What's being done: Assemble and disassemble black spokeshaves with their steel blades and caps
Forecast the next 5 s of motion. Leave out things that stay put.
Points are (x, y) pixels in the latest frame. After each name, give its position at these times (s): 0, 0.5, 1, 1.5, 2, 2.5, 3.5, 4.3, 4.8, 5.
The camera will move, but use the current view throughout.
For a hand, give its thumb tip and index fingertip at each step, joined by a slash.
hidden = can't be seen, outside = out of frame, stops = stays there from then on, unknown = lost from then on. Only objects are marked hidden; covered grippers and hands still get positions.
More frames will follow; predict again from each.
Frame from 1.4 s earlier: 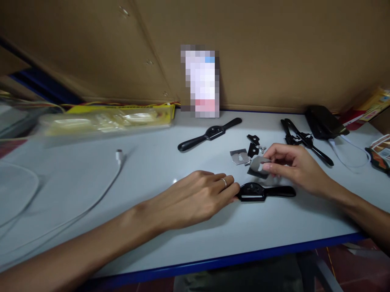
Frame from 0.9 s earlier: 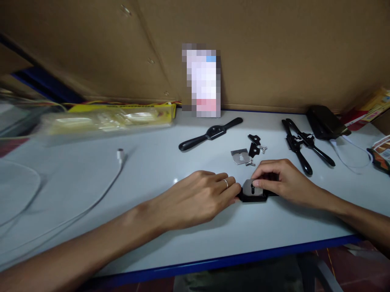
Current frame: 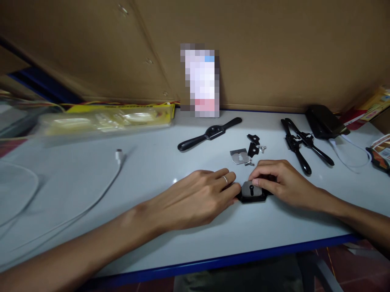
black blade cap: (253, 150) (253, 150) (252, 151) (271, 159) (275, 164) (261, 179) (251, 191) stops
silver thumb screw: (263, 148) (263, 148) (263, 148) (263, 148) (263, 148) (263, 148) (263, 148) (281, 156) (269, 167) (260, 176)
right hand: (253, 180)/(250, 188) (254, 174)/(249, 182) (270, 155)/(249, 145) (266, 159)/(263, 156) (275, 167)/(275, 166) (264, 180)/(270, 180) (288, 142)/(286, 149) (289, 159)/(283, 161) (270, 167)/(266, 172) (259, 178)/(262, 180)

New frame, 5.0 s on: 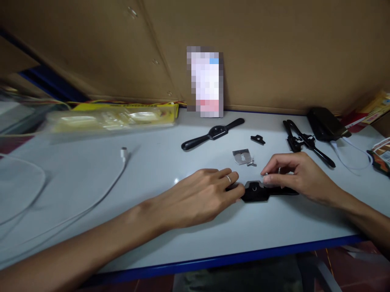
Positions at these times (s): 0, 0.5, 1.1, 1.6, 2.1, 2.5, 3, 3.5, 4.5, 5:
silver thumb screw: (263, 176) (258, 188) (255, 186) (254, 183) (250, 185) (254, 185) stops
left hand: (235, 192)/(231, 195) (232, 191)/(232, 195) (239, 196)/(234, 194) (240, 196)/(234, 194) (243, 198)/(236, 192) (245, 199)/(234, 196) (245, 198)/(233, 196) (244, 198)/(233, 196) (243, 198)/(233, 195) (242, 200)/(240, 189)
right hand: (262, 178)/(264, 180) (254, 186)/(254, 188) (253, 182)/(256, 184) (257, 178)/(261, 188) (251, 184)/(247, 187) (254, 179)/(256, 188) (259, 189)/(264, 198) (260, 189)/(261, 199) (262, 185)/(253, 180) (273, 193)/(256, 187)

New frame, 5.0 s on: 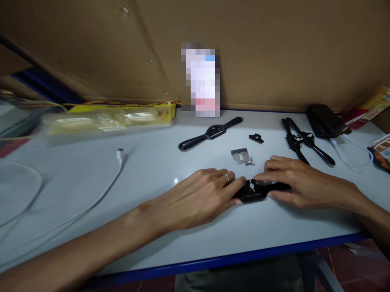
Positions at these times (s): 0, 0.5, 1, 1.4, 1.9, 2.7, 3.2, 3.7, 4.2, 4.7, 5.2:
left hand: (240, 200)/(239, 188) (243, 199)/(232, 194) (241, 198)/(232, 195) (240, 198)/(233, 194) (239, 199)/(231, 196) (240, 200)/(236, 190) (240, 199)/(239, 189) (239, 199)/(241, 186) (239, 199)/(237, 188) stops
right hand: (272, 192)/(255, 187) (272, 189)/(261, 189) (269, 187)/(253, 188) (270, 186)/(243, 184) (268, 183)/(256, 187) (273, 192)/(256, 186) (271, 191)/(255, 187) (271, 190)/(254, 186) (269, 192)/(259, 188) (269, 192)/(265, 191) (265, 184)/(256, 188)

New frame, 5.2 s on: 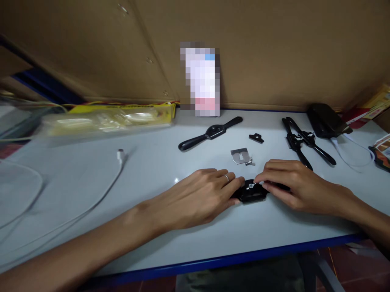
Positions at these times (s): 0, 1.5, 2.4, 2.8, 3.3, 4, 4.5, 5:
black spokeshave body: (252, 192) (251, 195) (250, 194) (249, 194) (249, 193) (249, 194) (250, 193) (281, 191)
left hand: (240, 200)/(237, 189) (239, 200)/(238, 189) (242, 201)/(230, 198) (245, 206)/(229, 198) (245, 204)/(229, 199) (246, 203)/(230, 199) (240, 203)/(229, 198) (230, 171)/(226, 166)
right hand: (265, 184)/(257, 188) (268, 191)/(259, 181) (266, 195)/(257, 191) (265, 195)/(257, 191) (265, 195)/(257, 191) (265, 195)/(257, 191) (266, 194)/(255, 188) (298, 200)/(271, 179)

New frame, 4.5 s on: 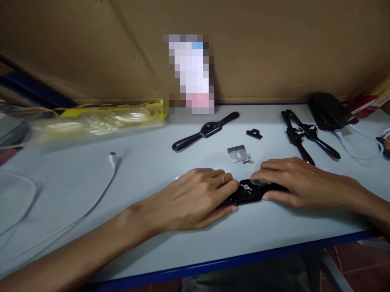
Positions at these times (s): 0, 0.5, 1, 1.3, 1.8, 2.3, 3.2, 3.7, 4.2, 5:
black spokeshave body: (248, 192) (281, 189) (291, 161) (291, 171) (271, 132) (269, 132) (275, 122) stops
black spokeshave body: (210, 129) (210, 129) (208, 129) (210, 129) (210, 129) (208, 139) (253, 194) (244, 187) (248, 185) (250, 186)
silver thumb screw: (248, 160) (248, 160) (248, 160) (248, 160) (248, 160) (278, 128) (271, 132) (267, 146) (271, 161) (271, 161)
assembled black spokeshave: (294, 136) (294, 136) (294, 136) (294, 136) (295, 139) (296, 141) (295, 132) (295, 125) stops
left hand: (237, 204)/(226, 198) (225, 170)/(221, 165) (199, 146)/(207, 137) (198, 146)/(206, 139) (196, 148)/(206, 141) (192, 151)/(203, 132) (215, 197)/(250, 186) (206, 193)/(248, 178) (223, 185)/(245, 179) (230, 187)/(230, 186)
right hand: (265, 193)/(253, 186) (299, 198)/(270, 177) (292, 173)/(289, 159) (297, 180)/(294, 168) (288, 126)/(282, 121) (284, 130)/(277, 128) (275, 130)/(272, 133) (269, 145)/(266, 149) (269, 148)/(269, 153) (246, 161)/(241, 149)

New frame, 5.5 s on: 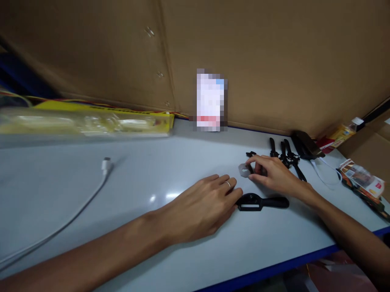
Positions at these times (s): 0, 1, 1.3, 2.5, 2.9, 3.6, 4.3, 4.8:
slotted steel blade: (246, 170) (263, 174) (253, 188) (252, 190) (252, 190) (252, 190) (252, 190) hidden
black blade cap: (251, 154) (251, 154) (251, 154) (251, 155) (255, 182) (250, 195) stops
silver thumb screw: (268, 181) (268, 181) (268, 181) (268, 181) (268, 180) (269, 179) (258, 178) (251, 186)
left hand: (234, 202)/(232, 204) (234, 203)/(229, 203) (234, 199)/(230, 201) (235, 199)/(230, 198) (234, 200)/(229, 198) (234, 200)/(232, 197) (229, 195)/(230, 199) (232, 196)/(229, 200)
right hand: (251, 175)/(245, 166) (260, 172)/(257, 171) (252, 185)/(254, 189) (256, 154)/(257, 152) (256, 176)/(259, 182) (276, 180)/(272, 179) (264, 174)/(258, 182) (259, 187)/(254, 200)

